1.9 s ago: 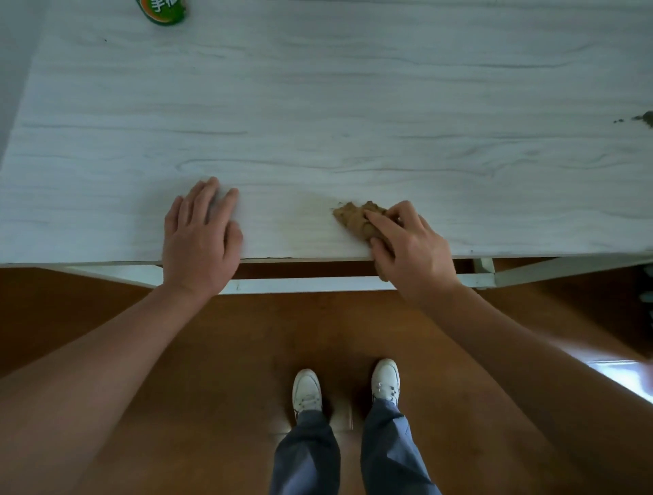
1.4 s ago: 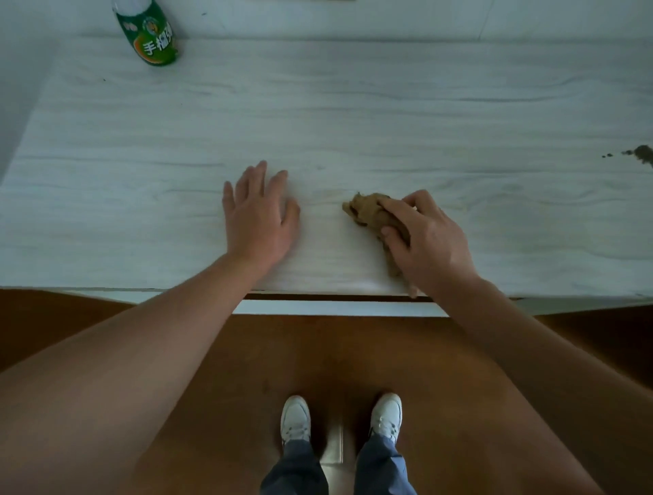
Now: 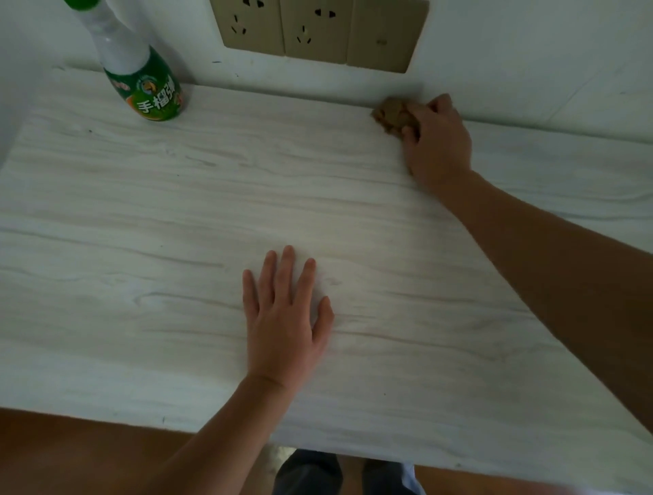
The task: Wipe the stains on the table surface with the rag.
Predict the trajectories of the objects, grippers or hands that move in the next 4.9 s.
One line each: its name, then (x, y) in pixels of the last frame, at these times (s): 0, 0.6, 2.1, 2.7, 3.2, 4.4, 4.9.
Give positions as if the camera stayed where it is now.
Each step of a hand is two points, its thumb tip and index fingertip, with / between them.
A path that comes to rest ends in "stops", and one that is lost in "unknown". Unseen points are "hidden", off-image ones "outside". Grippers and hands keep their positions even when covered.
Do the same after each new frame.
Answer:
brown rag: (395, 116) (408, 118) (441, 127) (449, 139) (426, 361) (455, 198) (482, 288)
left hand: (319, 296)/(303, 262) (319, 296)/(303, 260) (318, 296)/(304, 258) (320, 297)/(304, 259) (320, 297)/(304, 259) (323, 302)/(305, 262) (354, 353)/(340, 313)
right hand: (409, 128)/(410, 112) (423, 130)/(421, 115) (454, 139)/(452, 123) (465, 145)/(461, 121) (451, 354)/(430, 343) (477, 209)/(465, 185) (509, 299)/(499, 271)

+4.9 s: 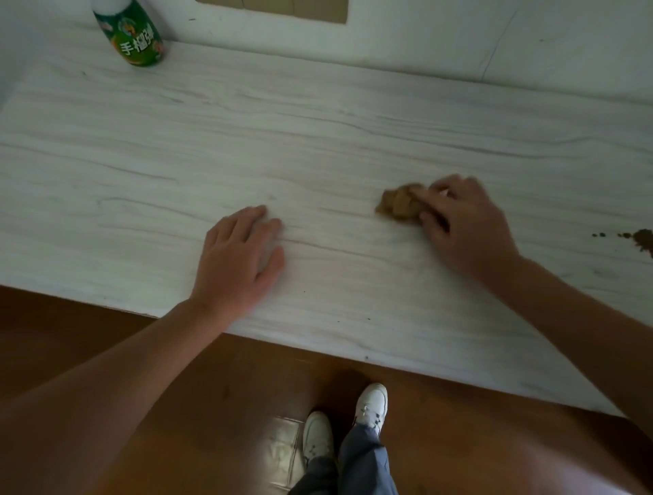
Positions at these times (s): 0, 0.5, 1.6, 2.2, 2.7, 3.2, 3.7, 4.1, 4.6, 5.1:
brown rag: (403, 203) (295, 315) (325, 194) (445, 175) (388, 277) (425, 166) (441, 81) (433, 113) (439, 155) (539, 108)
left hand: (277, 247)/(275, 223) (260, 251)/(263, 231) (219, 246)/(221, 224) (224, 249)/(221, 224) (353, 212)/(345, 190) (363, 219)/(347, 193) (361, 218)/(346, 190) (361, 218)/(347, 192) stops
right hand: (426, 212)/(418, 187) (319, 323)/(306, 298) (332, 208)/(338, 185) (456, 187)/(461, 160) (413, 278)/(392, 264) (446, 174)/(433, 155) (456, 94)/(454, 78) (454, 120)/(441, 100) (457, 170)/(449, 148) (561, 120)/(558, 100)

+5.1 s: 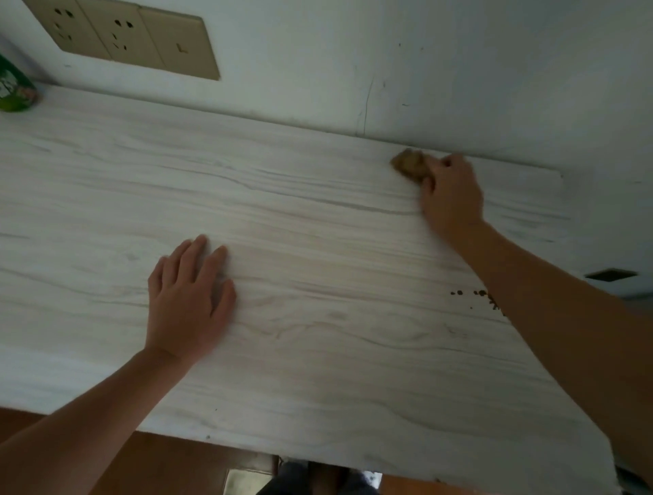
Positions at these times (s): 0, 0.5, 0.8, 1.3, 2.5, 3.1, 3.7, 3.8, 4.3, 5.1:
brown rag: (411, 165) (357, 233) (453, 156) (454, 169) (508, 228) (515, 217) (521, 230) (524, 230) (528, 243) (565, 173)
left hand: (226, 281)/(218, 251) (349, 281)/(332, 254) (361, 285)/(346, 255) (361, 283)/(345, 252) (362, 286)/(346, 254) stops
right hand: (429, 178)/(428, 158) (379, 239)/(364, 222) (473, 165)/(467, 146) (473, 177)/(466, 157) (538, 232)/(523, 210) (542, 223)/(527, 202) (539, 248)/(532, 222) (555, 241)/(544, 213) (539, 264)/(545, 220) (594, 166)/(590, 155)

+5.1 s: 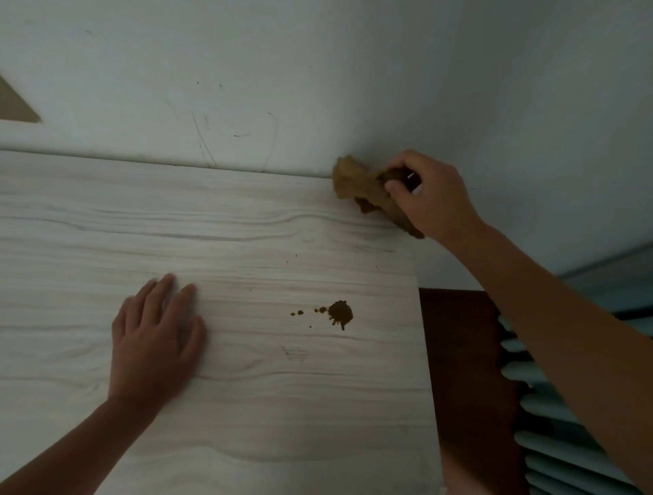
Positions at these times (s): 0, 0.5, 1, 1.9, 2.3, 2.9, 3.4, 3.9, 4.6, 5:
brown rag: (371, 191) (360, 217) (361, 247) (363, 223) (340, 241) (369, 191) (381, 185) (348, 275) (363, 249) (323, 256)
right hand: (390, 183)/(388, 173) (353, 239)/(367, 197) (362, 259)/(380, 228) (376, 234)/(376, 213) (344, 256)/(339, 229) (384, 205)/(376, 185) (393, 192)/(386, 175) (364, 286)/(352, 264) (380, 263)/(372, 240) (339, 274)/(329, 249)

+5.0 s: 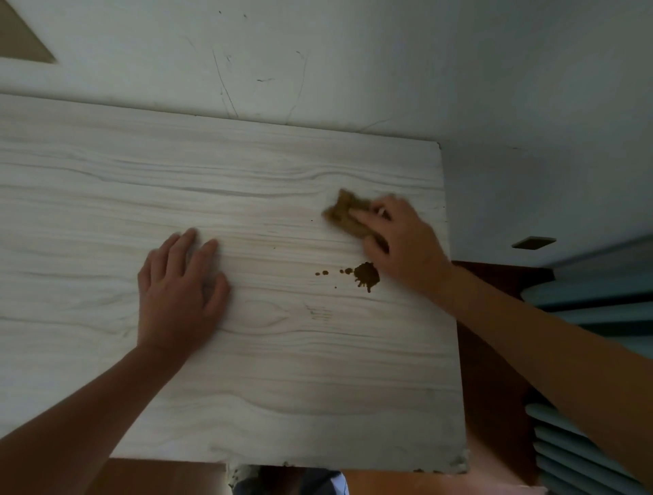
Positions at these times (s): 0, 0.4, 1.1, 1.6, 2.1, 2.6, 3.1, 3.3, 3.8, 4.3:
brown rag: (350, 215) (362, 201) (326, 201) (320, 284) (375, 172) (395, 143) (381, 197) (402, 149) (340, 317) (356, 220)
right hand: (366, 235)/(357, 208) (385, 215)/(373, 192) (348, 207)/(331, 187) (350, 291)/(328, 275) (392, 188)/(382, 168) (418, 151)/(405, 134) (405, 201)/(390, 183) (421, 157)/(412, 139) (368, 336)/(350, 309) (367, 238)/(365, 216)

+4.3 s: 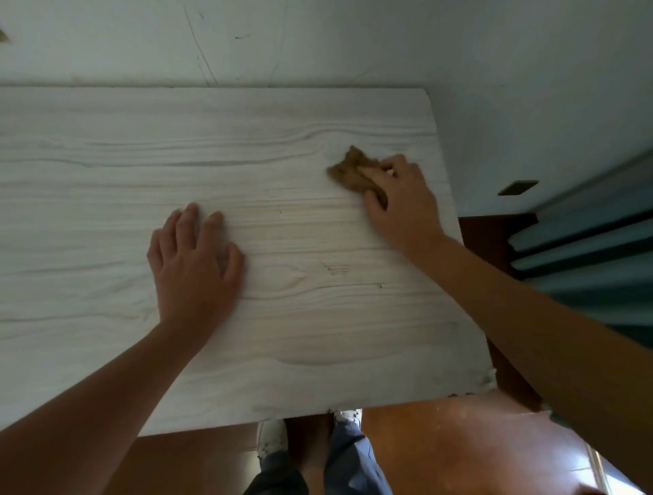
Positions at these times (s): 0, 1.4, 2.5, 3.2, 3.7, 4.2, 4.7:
brown rag: (356, 173) (347, 174) (219, 289) (217, 346) (243, 183) (274, 162) (267, 360)
left hand: (230, 247)/(212, 217) (228, 250)/(213, 218) (176, 307)/(173, 269) (177, 306)/(173, 267) (177, 306)/(171, 266) (177, 306)/(173, 267) (179, 311)/(173, 270)
right hand: (370, 189)/(364, 167) (358, 190)/(361, 168) (251, 293)/(226, 275) (250, 354)/(229, 338) (264, 197)/(257, 174) (292, 174)/(284, 153) (301, 362)/(280, 350)

